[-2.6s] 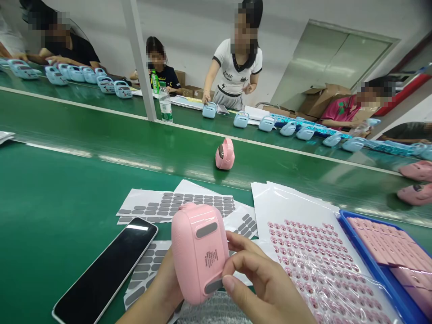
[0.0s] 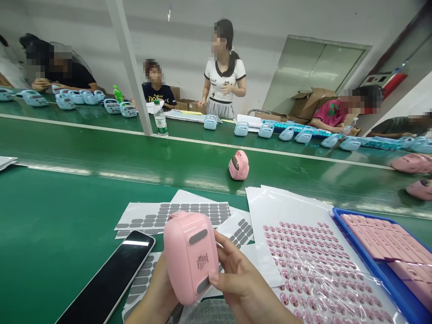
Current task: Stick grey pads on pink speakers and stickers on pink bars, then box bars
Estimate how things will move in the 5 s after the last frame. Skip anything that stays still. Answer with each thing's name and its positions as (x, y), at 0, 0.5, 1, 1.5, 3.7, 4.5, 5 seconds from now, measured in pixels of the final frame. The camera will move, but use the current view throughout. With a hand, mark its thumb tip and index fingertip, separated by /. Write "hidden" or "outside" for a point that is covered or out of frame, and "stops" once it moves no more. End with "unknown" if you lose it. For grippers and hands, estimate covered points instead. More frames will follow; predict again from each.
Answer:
pink speaker: (191, 257) (185, 249) (203, 184) (210, 159) (246, 162) stops
pink speaker: (238, 166) (238, 166) (238, 166) (238, 166) (223, 270) (222, 269) (213, 262)
grey oval pad: (198, 237) (197, 223) hidden hidden hidden hidden hidden
grey oval pad: (203, 285) (199, 271) hidden hidden hidden hidden hidden
grey oval pad: hidden hidden hidden hidden (246, 252) (246, 255) (225, 238)
white sheet of grey pads: (228, 234) (228, 234) (213, 268) hidden (193, 267) stops
right hand: (210, 279)/(207, 229) (203, 260)/(203, 228) (236, 224)/(230, 227) unknown

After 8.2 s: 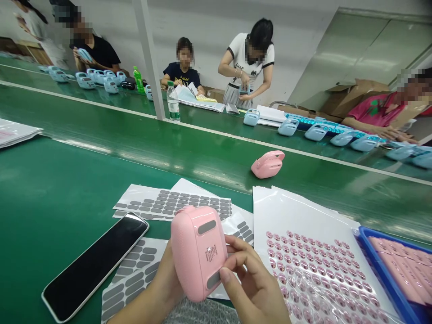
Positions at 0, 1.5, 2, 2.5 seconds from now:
pink speaker: (198, 252) (215, 148) (221, 152) (221, 152)
left hand: (200, 229)/(213, 236) (220, 138)/(215, 139) (212, 173)/(212, 159) (176, 277)/(202, 272)

